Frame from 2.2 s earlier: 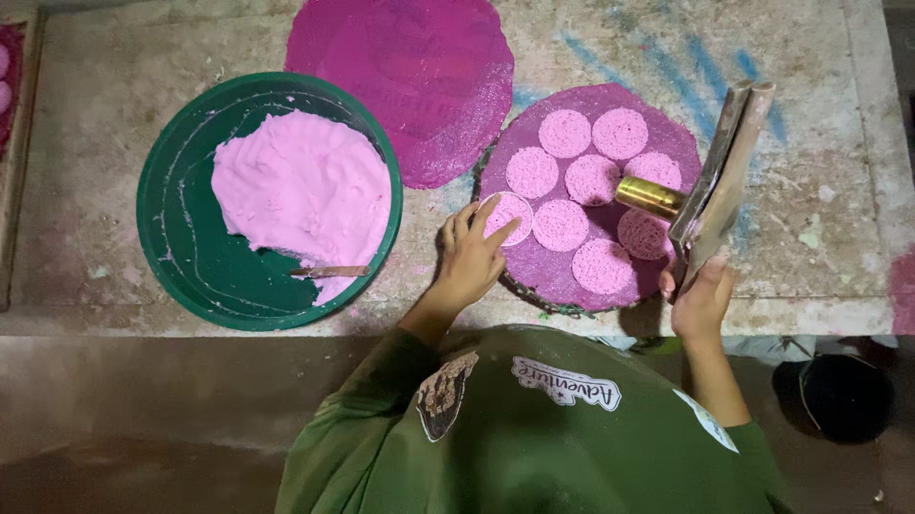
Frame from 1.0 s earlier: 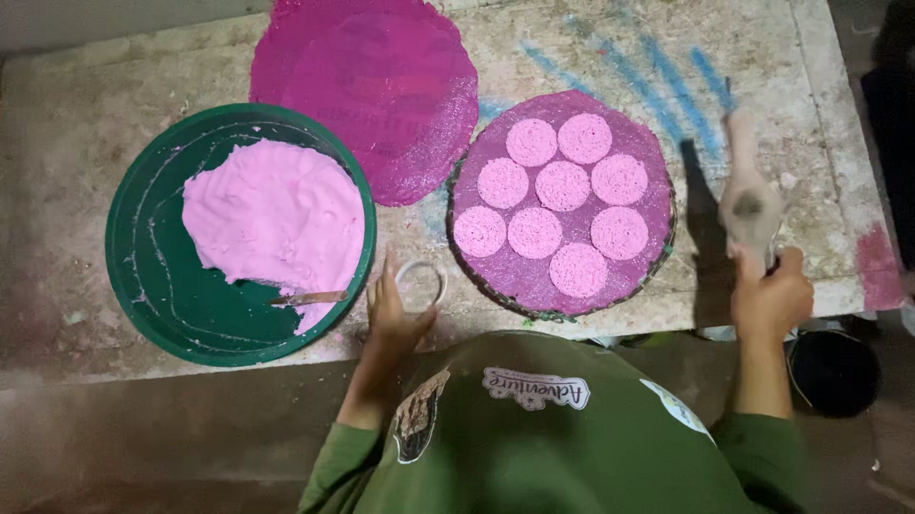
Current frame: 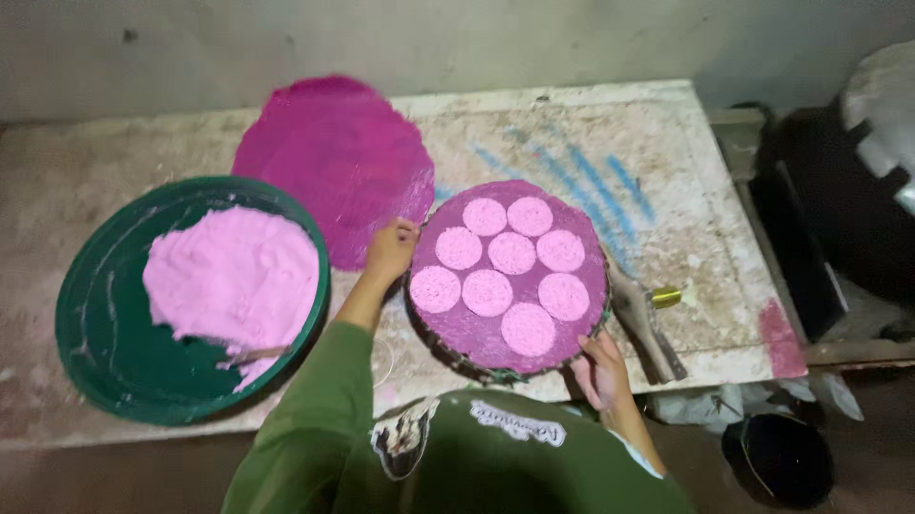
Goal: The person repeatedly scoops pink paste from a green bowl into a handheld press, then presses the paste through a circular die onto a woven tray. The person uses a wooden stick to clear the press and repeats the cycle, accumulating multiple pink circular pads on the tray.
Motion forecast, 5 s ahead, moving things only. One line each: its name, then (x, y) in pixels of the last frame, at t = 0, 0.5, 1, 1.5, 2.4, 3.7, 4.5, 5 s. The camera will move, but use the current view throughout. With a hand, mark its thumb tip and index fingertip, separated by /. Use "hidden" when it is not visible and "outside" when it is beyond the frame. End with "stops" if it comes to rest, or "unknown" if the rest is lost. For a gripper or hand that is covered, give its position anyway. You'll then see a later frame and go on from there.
wooden hand press with brass nozzle: (636, 307) (636, 307) (636, 307) (636, 307) (636, 307) (636, 307) (630, 305) (758, 331)
round woven bamboo tray: (509, 286) (644, 178) (648, 194) (614, 282) (508, 287) stops
magenta mesh mat with nine pink pads: (508, 276) (637, 166) (645, 141) (644, 156) stops
round magenta mesh mat: (335, 168) (335, 168) (335, 168) (335, 168) (335, 168) (329, 156) (450, 192) (498, 263)
left hand: (415, 223)/(415, 220) (414, 251)/(419, 243) (414, 263)/(417, 253) (418, 284)/(431, 278) (421, 329)/(407, 309) (367, 164)/(363, 163) (529, 247)/(530, 242) (550, 336)/(553, 325)
right hand: (583, 334)/(579, 310) (673, 197)/(698, 171) (687, 196)/(689, 185) (689, 367)/(683, 368) (592, 330)/(588, 310) (657, 306)/(658, 295) (637, 355)/(664, 338) (718, 375)/(741, 376)

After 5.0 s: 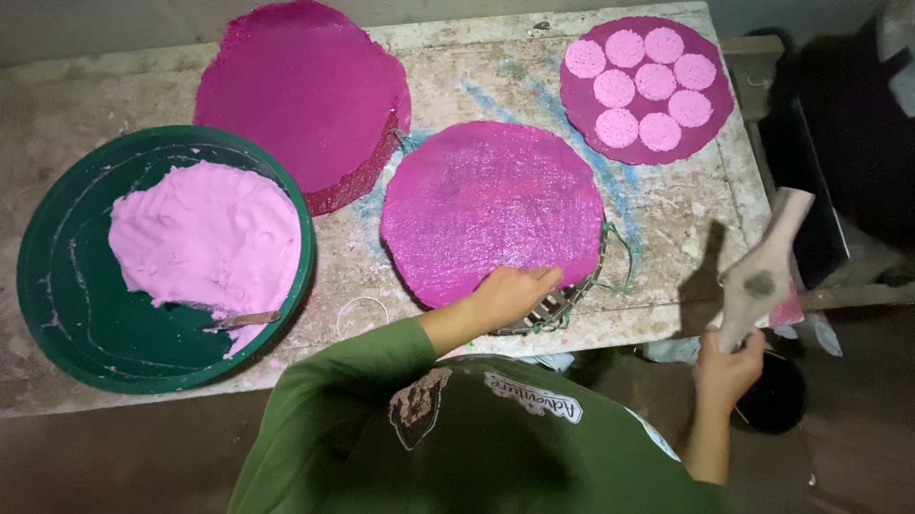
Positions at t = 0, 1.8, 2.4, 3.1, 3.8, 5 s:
wooden hand press with brass nozzle: (758, 280) (93, 285) (98, 303) (103, 282) (112, 265) (137, 262)
thin stick-like spatula: (243, 321) (243, 321) (226, 286) (259, 263) (121, 243) (95, 262)
left hand: (546, 288)/(548, 277) (145, 305)/(149, 303) (139, 291)/(94, 277) (145, 286)/(98, 259) (157, 274)/(121, 248) (184, 276)/(174, 249)
right hand: (712, 322)/(734, 323) (219, 277)/(206, 268) (270, 281)/(264, 268) (298, 257)/(282, 254) (194, 229)/(172, 220) (152, 247)/(132, 240)

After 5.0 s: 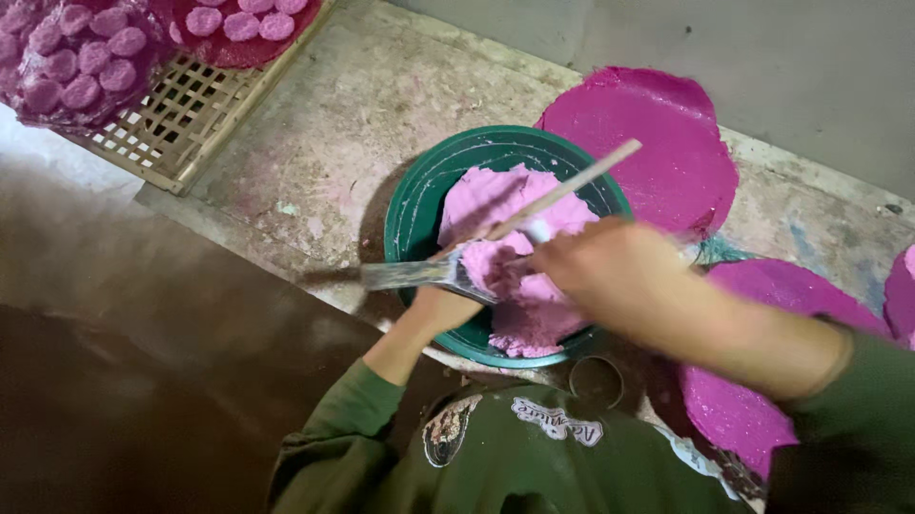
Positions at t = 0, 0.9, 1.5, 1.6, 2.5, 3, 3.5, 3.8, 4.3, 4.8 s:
wooden hand press with brass nozzle: (486, 254) (445, 221) (449, 201) (431, 185) (692, 416) (763, 441) outside outside (821, 478) (808, 421)
white ring mold: (596, 383) (596, 383) (596, 383) (596, 383) hidden hidden (565, 376) (657, 394) (733, 419) (733, 419)
thin stick-like spatula: (522, 264) (486, 210) (508, 247) (505, 275) (569, 314) stops
left hand: (501, 281)/(505, 254) (465, 240)/(462, 222) (468, 218)/(449, 172) (448, 206)/(424, 171) (639, 377)/(649, 360) (737, 475)/(747, 420) (549, 359)/(537, 351) (627, 385)/(622, 383) (749, 338)/(789, 335) (703, 307)/(717, 305)
right hand: (571, 278)/(557, 263) (542, 255)/(527, 215) (529, 270)/(511, 236) (530, 291)/(511, 260) outside outside/(745, 458) outside/(894, 506) outside outside (865, 461)/(828, 501)

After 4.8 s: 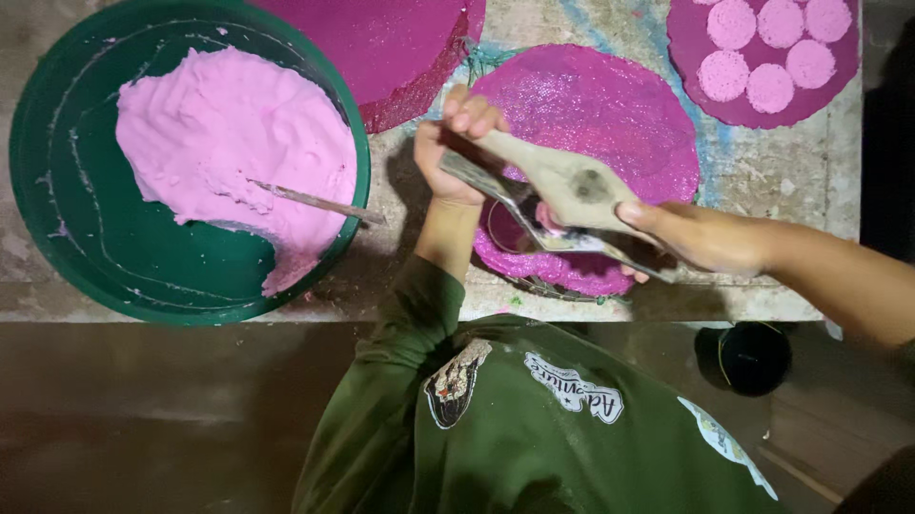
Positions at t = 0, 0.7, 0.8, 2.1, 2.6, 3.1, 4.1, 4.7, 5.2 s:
wooden hand press with brass nozzle: (569, 197) (557, 186) (546, 182) (589, 193) (713, 242) (712, 257) (578, 216) (558, 191) (528, 179)
white ring mold: (515, 227) (515, 227) (515, 227) (515, 227) (514, 195) (537, 229) stops
round woven bamboo tray: (576, 186) (576, 186) (576, 186) (576, 186) (576, 186) (595, 199) (600, 208) stops
round magenta mesh mat: (579, 164) (579, 164) (579, 164) (579, 164) (579, 164) (596, 191) stops
left hand: (433, 122)/(447, 113) (439, 102)/(448, 110) (429, 90)/(439, 101) (506, 210)/(483, 153) (501, 230)/(479, 143) (487, 223)/(475, 170) (453, 95)/(512, 109) (437, 107)/(463, 133) (412, 92)/(441, 119)
right hand: (622, 213)/(620, 259) (597, 209)/(615, 234) (583, 207)/(596, 223) (633, 257)/(600, 243) (716, 326)/(679, 270) (717, 339)/(683, 285) (630, 225)/(620, 273) (590, 203)/(609, 228) (561, 196)/(572, 209)

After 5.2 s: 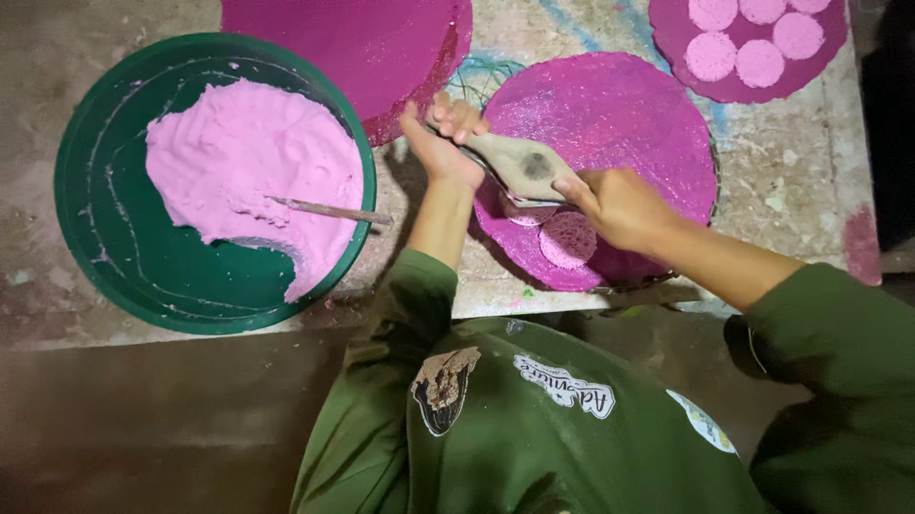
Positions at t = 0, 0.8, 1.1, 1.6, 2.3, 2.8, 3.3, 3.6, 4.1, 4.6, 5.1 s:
wooden hand press with brass nozzle: (526, 168) (559, 146) (571, 132) (649, 155) (705, 187) (668, 167) (503, 365) (372, 338) (192, 188) (143, 194) (236, 189)
white ring mold: (526, 204) (526, 204) (526, 204) (529, 200) (525, 195) (528, 146) (530, 104) stops
thin stick-like spatula: (332, 210) (332, 210) (332, 210) (332, 210) (332, 210) (332, 210) (332, 210) (332, 210) (332, 210) (283, 157) (205, 213)
left hand: (411, 99)/(440, 120) (457, 94)/(503, 108) (505, 165)/(512, 160) (497, 222)/(517, 173) (513, 231)/(519, 146) (587, 208)/(620, 111) (489, 334)/(498, 319) (316, 309)/(333, 274) (226, 242)/(236, 243) (152, 205)/(72, 166) (265, 227)/(247, 200)
right hand: (559, 180)/(572, 194) (600, 159)/(611, 183) (610, 156)/(611, 190) (678, 205)/(631, 215) (721, 236)/(668, 244) (683, 242)/(664, 251) (572, 373)/(580, 319) (457, 333)/(447, 313) (253, 129)/(217, 73) (318, 145)/(317, 149) (276, 191)/(233, 180)

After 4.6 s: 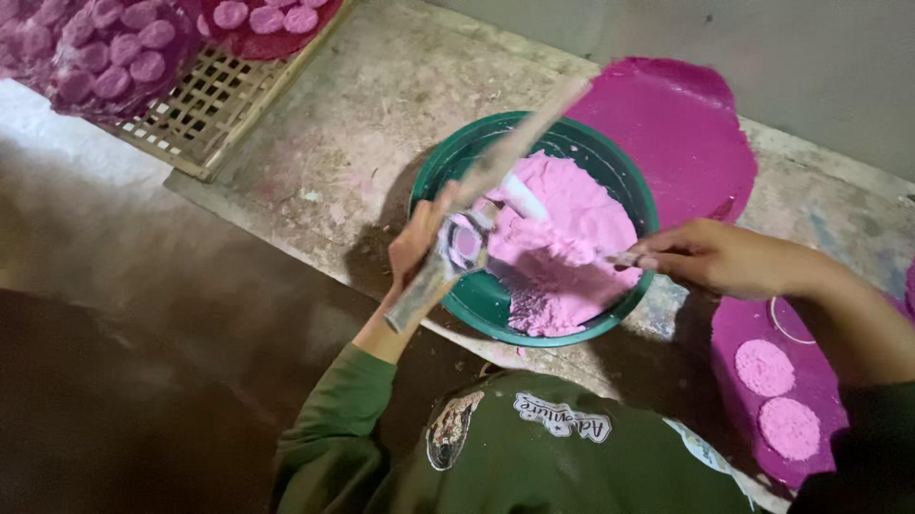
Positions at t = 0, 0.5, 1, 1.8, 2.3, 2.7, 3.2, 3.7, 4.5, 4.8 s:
wooden hand press with brass nozzle: (472, 221) (512, 247) (504, 248) (469, 195) (479, 206) (501, 248) (480, 227) (500, 181) (483, 156) (510, 221)
thin stick-like spatula: (608, 257) (556, 272) (564, 261) (528, 274) (560, 248) (539, 276) (581, 178) (559, 212) (556, 216) (568, 248)
left hand: (469, 231)/(448, 181) (515, 286)/(511, 258) (520, 276)/(516, 227) (479, 212)/(472, 179) (485, 217)/(448, 159) (504, 264)/(508, 240) (465, 282)/(483, 258) (520, 233)/(518, 234) (501, 201)/(497, 173) (504, 250)/(495, 177)
right hand: (645, 265)/(626, 263) (619, 287)/(588, 260) (644, 263)/(616, 253) (563, 294)/(544, 259) (591, 270)/(577, 254) (562, 289)/(560, 274) (630, 216)/(611, 172) (562, 232)/(567, 198) (569, 244)/(564, 218) (597, 258)/(582, 245)

